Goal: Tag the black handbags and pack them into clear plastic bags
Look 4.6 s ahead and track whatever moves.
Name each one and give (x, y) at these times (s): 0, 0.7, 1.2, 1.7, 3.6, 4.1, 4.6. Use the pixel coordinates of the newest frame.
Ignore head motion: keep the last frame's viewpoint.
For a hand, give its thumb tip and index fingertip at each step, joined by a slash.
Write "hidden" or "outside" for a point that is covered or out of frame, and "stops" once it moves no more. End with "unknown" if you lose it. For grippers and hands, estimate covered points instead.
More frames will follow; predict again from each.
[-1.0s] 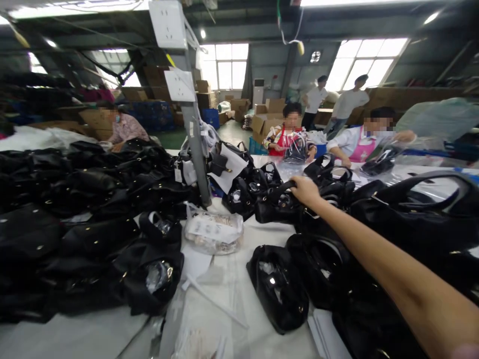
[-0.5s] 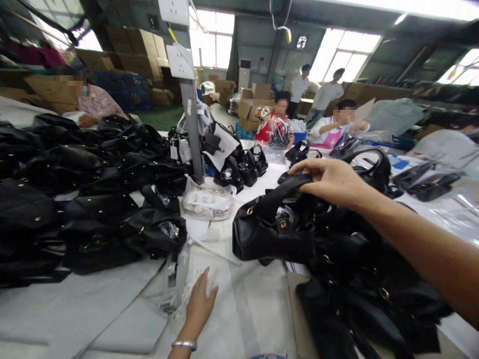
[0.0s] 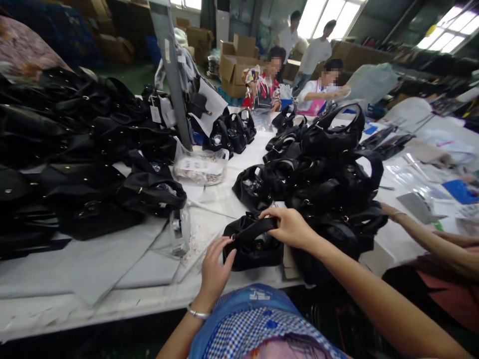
black handbag with gold rings: (253, 242) (247, 245) (260, 260) (259, 259) (255, 256) (248, 257) (254, 254)
left hand: (234, 251)/(234, 242) (245, 279)/(260, 273) (243, 255)/(242, 252) (245, 256)/(243, 257) (223, 237)/(220, 229) (230, 236)/(226, 227) (233, 235)/(229, 227)
right hand: (272, 228)/(260, 219) (269, 242)/(259, 231) (266, 238)/(250, 240) (267, 253)/(260, 252) (252, 228)/(252, 220) unknown

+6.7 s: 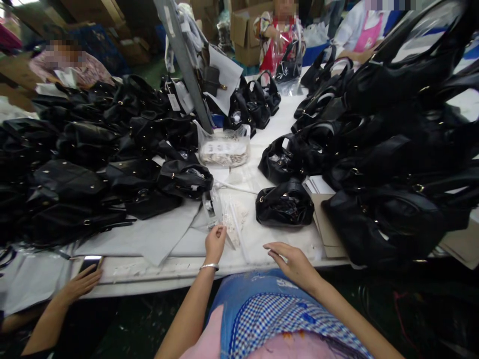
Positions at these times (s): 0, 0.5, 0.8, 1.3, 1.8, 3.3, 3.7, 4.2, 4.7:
white paper hang tag: (281, 256) (277, 258) (275, 259) (272, 261) (278, 243) hidden (273, 244) (272, 255) (271, 258)
thin white tag string: (221, 230) (224, 230) (226, 230) (231, 230) (263, 231) (262, 222) (262, 227) (267, 229) (269, 232)
left hand: (225, 228)/(226, 229) (239, 237)/(239, 232) (242, 246)/(243, 232) (233, 230)/(233, 222) (253, 224)/(251, 214) (260, 222)/(263, 216) (251, 224)/(253, 222) (265, 224)/(265, 224) (269, 230)/(271, 232)
right hand: (272, 254)/(263, 248) (237, 250)/(237, 227) (244, 258)/(243, 245) (261, 254)/(259, 250) (272, 237)/(271, 236) (266, 227)/(266, 227) (273, 248)/(273, 241) (276, 240)/(275, 233) (274, 243)/(271, 242)

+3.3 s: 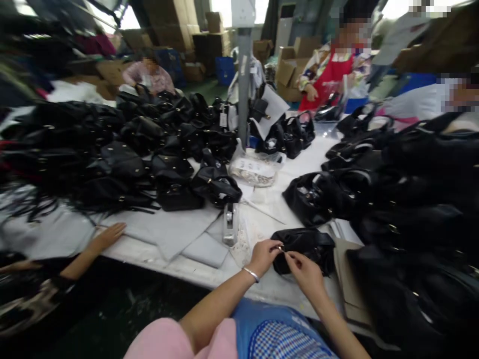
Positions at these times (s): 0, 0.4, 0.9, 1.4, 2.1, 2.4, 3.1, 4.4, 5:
white paper hang tag: hidden (290, 277) (290, 289) (289, 292) (293, 267) (292, 266) (286, 257) (279, 254) (291, 280)
thin white tag string: (283, 250) (283, 255) (289, 259) (290, 263) (292, 257) (293, 259) (291, 256) (284, 250) (286, 255)
left hand: (281, 249)/(285, 244) (274, 249)/(275, 247) (289, 253)/(288, 253) (291, 261)/(292, 263) (294, 264)/(296, 266) (293, 262)/(295, 264) (298, 268)/(299, 260) (289, 258)/(282, 249) (291, 263)/(284, 265)
right hand: (287, 257)/(285, 256) (290, 281)/(289, 274) (297, 273)/(296, 266) (295, 276)/(290, 274) (302, 265)/(299, 262) (300, 264)/(297, 262) (300, 261)/(297, 261) (284, 280)/(282, 275) (289, 289)/(285, 282)

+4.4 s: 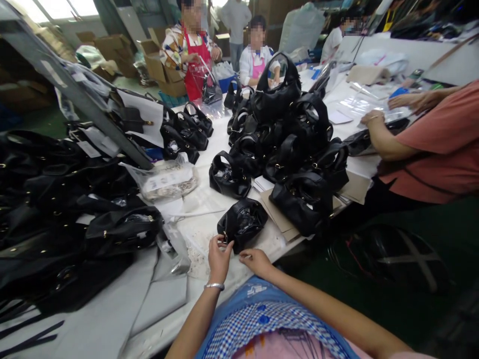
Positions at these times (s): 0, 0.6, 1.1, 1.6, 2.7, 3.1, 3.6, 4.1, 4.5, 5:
white paper hang tag: (223, 244) (241, 257) (249, 221) (245, 224) (246, 227) (250, 219) (248, 227) (249, 228) stops
left hand: (232, 241)/(224, 238) (232, 246)/(230, 250) (241, 227)/(242, 235) (225, 227)/(223, 231) (242, 216)/(243, 213) (238, 220)/(241, 217) (245, 222)/(242, 218) (246, 220)/(239, 218) (246, 222)/(238, 219) (249, 225)/(240, 217)
right hand: (240, 259)/(238, 256) (244, 265)/(240, 262) (255, 219)/(251, 224) (251, 219)/(250, 223) (250, 223)/(251, 225) (253, 216)/(253, 221) (250, 224)/(250, 225) unknown

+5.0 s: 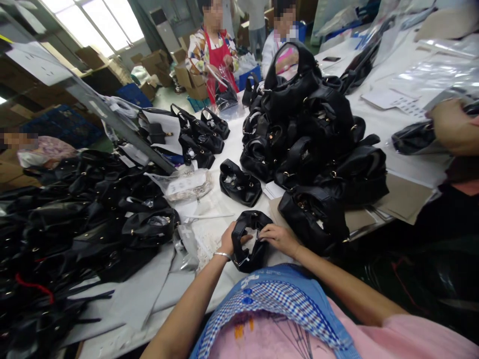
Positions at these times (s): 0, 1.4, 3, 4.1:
white paper hang tag: (251, 240) (242, 234) (245, 236) hidden
left hand: (251, 236)/(243, 226) (239, 238)/(237, 231) (235, 234)/(236, 229) (244, 237)/(243, 232)
right hand: (261, 238)/(256, 239) (261, 250)/(255, 242) (257, 243)/(249, 234) unknown

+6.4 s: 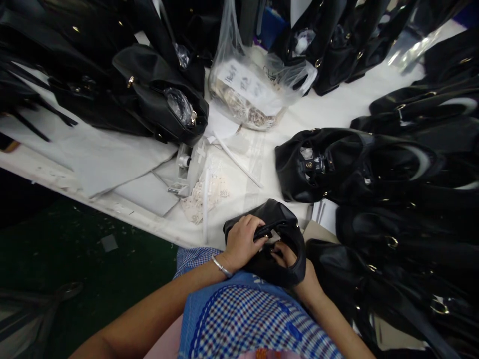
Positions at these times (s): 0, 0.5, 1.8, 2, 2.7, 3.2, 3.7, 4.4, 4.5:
left hand: (266, 239)/(265, 229) (268, 238)/(265, 227) (269, 239)/(266, 228) (269, 240)/(267, 230) (267, 242)/(273, 234) (265, 244)/(273, 234) (263, 245)/(272, 235) stops
right hand: (276, 255)/(272, 246) (286, 264)/(278, 257) (282, 255)/(276, 248) (281, 254)/(275, 246) (274, 245)/(277, 249) (274, 244)/(278, 255) (271, 245)/(275, 253) (291, 267)/(281, 259) (288, 266)/(280, 260)

